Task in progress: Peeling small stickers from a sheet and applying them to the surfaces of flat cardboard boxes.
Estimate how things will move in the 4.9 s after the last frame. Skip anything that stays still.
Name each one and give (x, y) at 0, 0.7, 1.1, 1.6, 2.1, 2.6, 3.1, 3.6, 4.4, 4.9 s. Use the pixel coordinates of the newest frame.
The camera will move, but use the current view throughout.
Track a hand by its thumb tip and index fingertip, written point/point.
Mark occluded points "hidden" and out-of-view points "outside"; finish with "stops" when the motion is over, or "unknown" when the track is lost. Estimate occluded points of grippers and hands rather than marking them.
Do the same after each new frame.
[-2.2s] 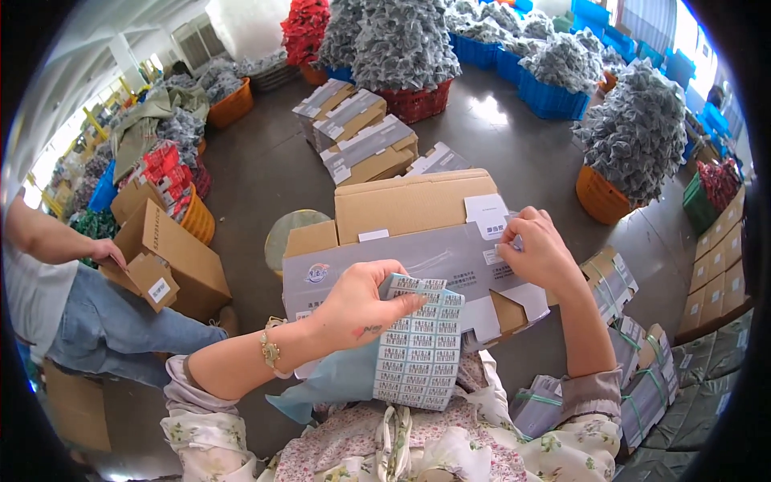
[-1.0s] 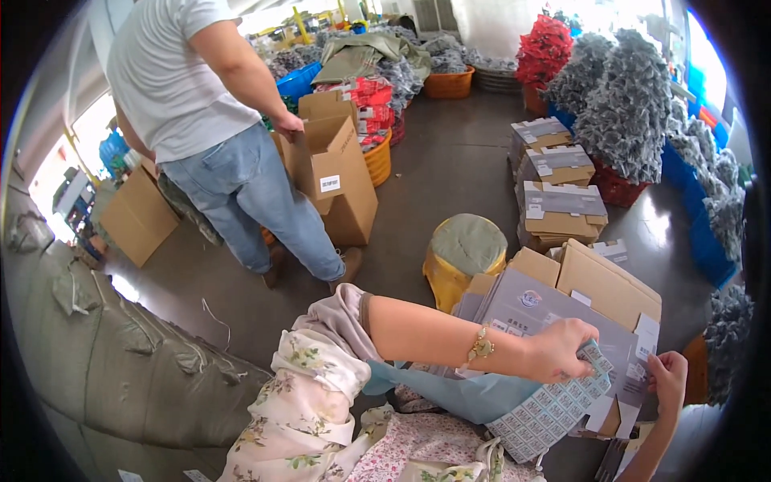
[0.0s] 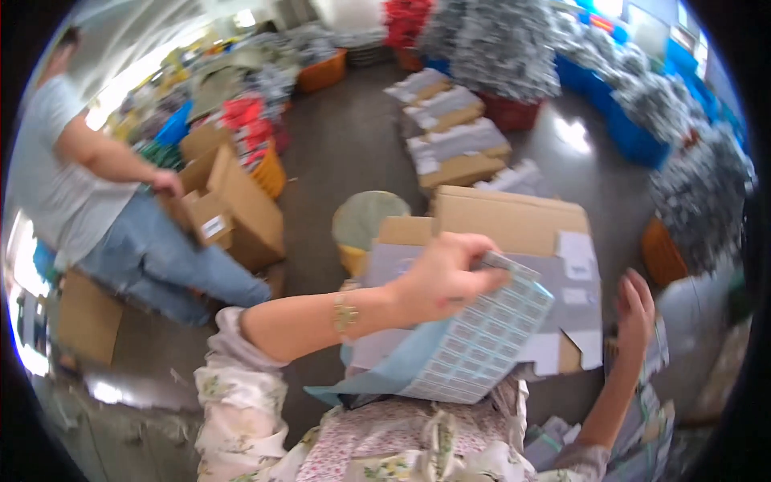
blue barcode sticker sheet: (479, 337) (488, 352) (496, 362) (483, 349) (499, 342) (501, 355) (486, 356) stops
flat gray and brown box: (494, 271) (494, 271) (508, 279) (560, 221) hidden hidden hidden hidden hidden hidden
flat gray and brown box: hidden hidden hidden hidden (489, 268) (489, 268) (489, 268) (489, 268) (485, 271) (503, 255)
small barcode sticker: hidden hidden hidden hidden hidden hidden (610, 284) (577, 301) hidden hidden
left hand: (504, 284)/(500, 281) (505, 309)/(490, 311) (523, 310)/(505, 302) (518, 298)/(503, 295) (531, 289)/(524, 281) (538, 304)/(529, 297) (518, 310)/(504, 307) (499, 313)/(489, 315) (511, 307)/(496, 303) (508, 303)/(495, 301)
right hand: (632, 284)/(632, 273) (587, 295)/(600, 291) (605, 293)/(621, 298) (632, 269)/(631, 279) (631, 266)/(619, 263) (564, 292)/(569, 282) (610, 286)/(618, 293) (592, 297)/(601, 295) (594, 283)/(612, 287) (631, 273)/(626, 268)

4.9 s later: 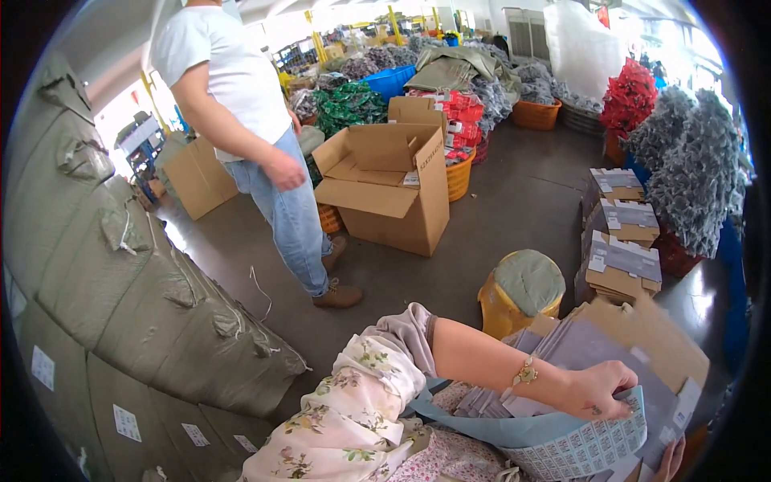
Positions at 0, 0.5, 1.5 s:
blue barcode sticker sheet: (581, 443) (587, 433) (603, 436)
left hand: (624, 412)/(616, 406) (630, 391)/(625, 391) (649, 395)/(641, 389)
right hand: (678, 441)/(677, 436) (681, 438)/(687, 428) (676, 417)/(677, 413)

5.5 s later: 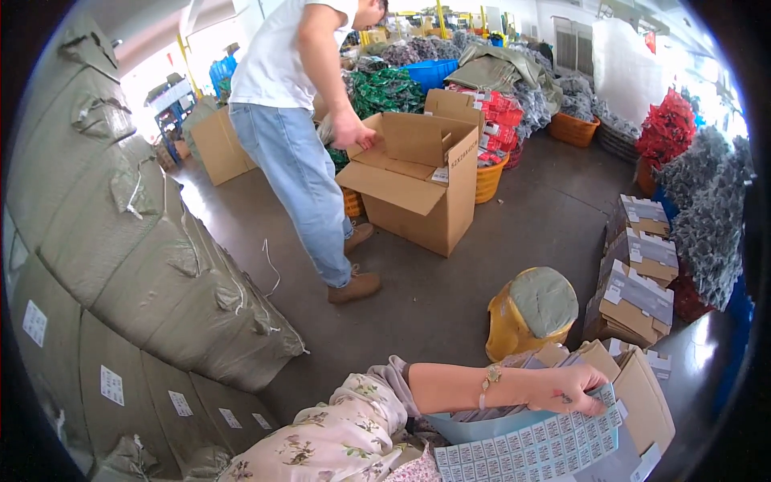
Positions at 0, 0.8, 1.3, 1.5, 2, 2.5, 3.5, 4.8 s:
flat gray and brown box: (608, 422) (608, 422) (608, 422) (608, 422) (608, 422) (608, 422) (608, 422) (638, 411)
left hand: (606, 414)/(600, 415) (605, 413)/(600, 415) (605, 412)/(600, 415) (604, 413)/(599, 416) (603, 413)/(598, 414) (599, 414)/(598, 416) (598, 413)/(599, 414) (589, 410)/(590, 411)

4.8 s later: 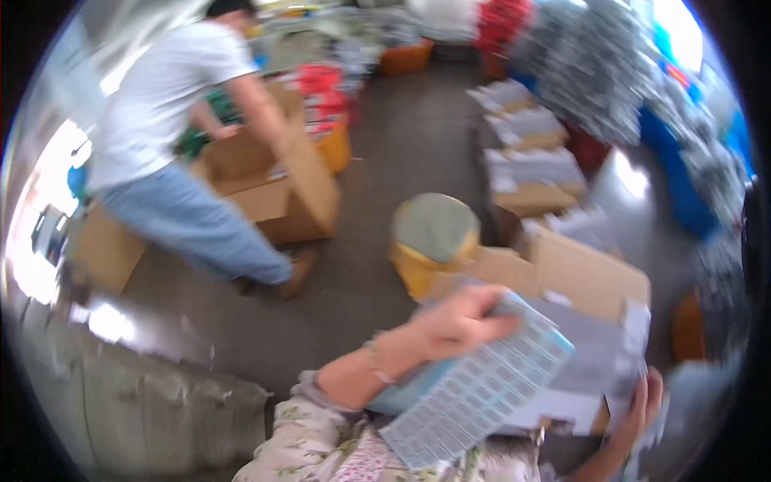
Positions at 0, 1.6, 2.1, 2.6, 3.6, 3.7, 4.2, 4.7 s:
blue barcode sticker sheet: (482, 386) (481, 380) (486, 333) (525, 374) (532, 391) (532, 397) (519, 405) (514, 403)
flat gray and brown box: hidden hidden hidden (554, 317) (554, 317) (554, 317) (554, 317) (569, 327)
small barcode sticker: hidden hidden hidden hidden (601, 330) (595, 335) (609, 360) (604, 361)
small barcode sticker: hidden hidden hidden hidden (583, 316) (581, 322) (554, 337) (542, 331)
left hand: (517, 325)/(520, 324) (523, 327)/(518, 326) (522, 304)/(522, 305) (589, 300)/(583, 302) (584, 335)/(583, 332) (583, 344)/(579, 344) (554, 363)/(548, 358) (538, 354)/(537, 346)

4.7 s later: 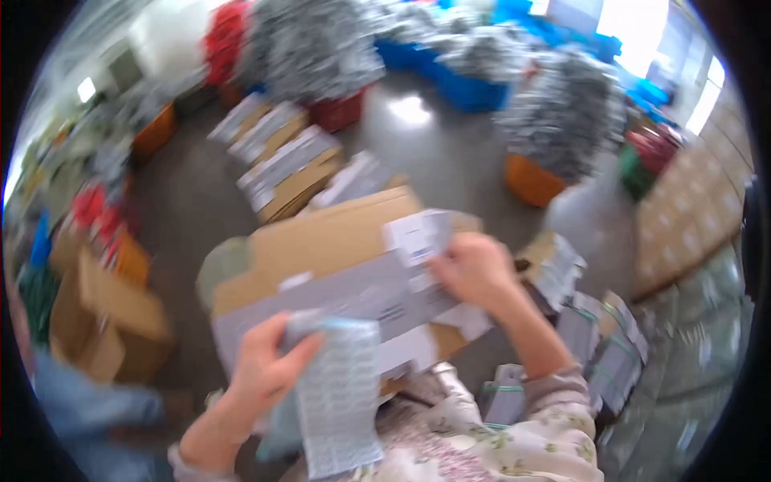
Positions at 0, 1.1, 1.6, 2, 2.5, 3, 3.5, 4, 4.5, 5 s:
blue barcode sticker sheet: (337, 392) (360, 346) (356, 353) (333, 395) (327, 406) (331, 402) (327, 393) (321, 384) (359, 346) (356, 321)
flat gray and brown box: (343, 289) (506, 266) (506, 266) hidden hidden hidden hidden hidden hidden hidden
flat gray and brown box: hidden (351, 285) (351, 285) (351, 285) (351, 285) (331, 307) (326, 290) (429, 227) hidden hidden
small barcode sticker: (305, 318) (324, 285) (326, 306) (448, 236) (420, 283) hidden hidden hidden hidden hidden
left hand: (316, 340)/(314, 332) (342, 304)/(334, 297) (330, 319)/(338, 307) (311, 343)/(306, 342) (311, 357)/(303, 353) (328, 344)/(321, 337) (317, 329)/(308, 327) (302, 313)/(301, 310) (353, 264)/(341, 259) (358, 298)/(355, 278)
right hand: (436, 263)/(455, 263) (379, 298)/(371, 277) (348, 307)/(350, 298) (454, 235)/(455, 236) (427, 275)/(439, 273) (453, 249)/(458, 246) (451, 238)/(447, 225) (483, 222)/(470, 216) (456, 227)/(438, 208) (384, 279)/(381, 272)

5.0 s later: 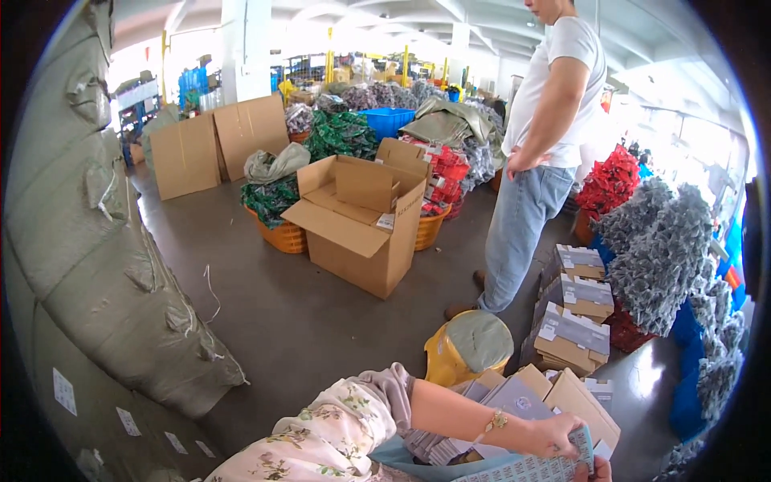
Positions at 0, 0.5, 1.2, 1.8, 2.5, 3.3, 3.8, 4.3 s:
blue barcode sticker sheet: (548, 465) (552, 461) (547, 467) (543, 469) outside (516, 476) (515, 480) outside
flat gray and brown box: (548, 416) (548, 416) (548, 416) (548, 416) (548, 416) (548, 416) (548, 416) (538, 436)
left hand: (573, 458)/(579, 449) (560, 461)/(567, 455) (556, 462)/(563, 455) (559, 465)/(563, 457) (563, 462)/(564, 456) (565, 453)/(560, 454) (557, 461)/(551, 459) (556, 464)/(555, 458)
right hand: (585, 464)/(586, 460) (572, 470)/(573, 464) (570, 472)/(571, 467) (574, 470)/(572, 467) (571, 478)/(573, 477) (566, 477)/(573, 473) outside outside

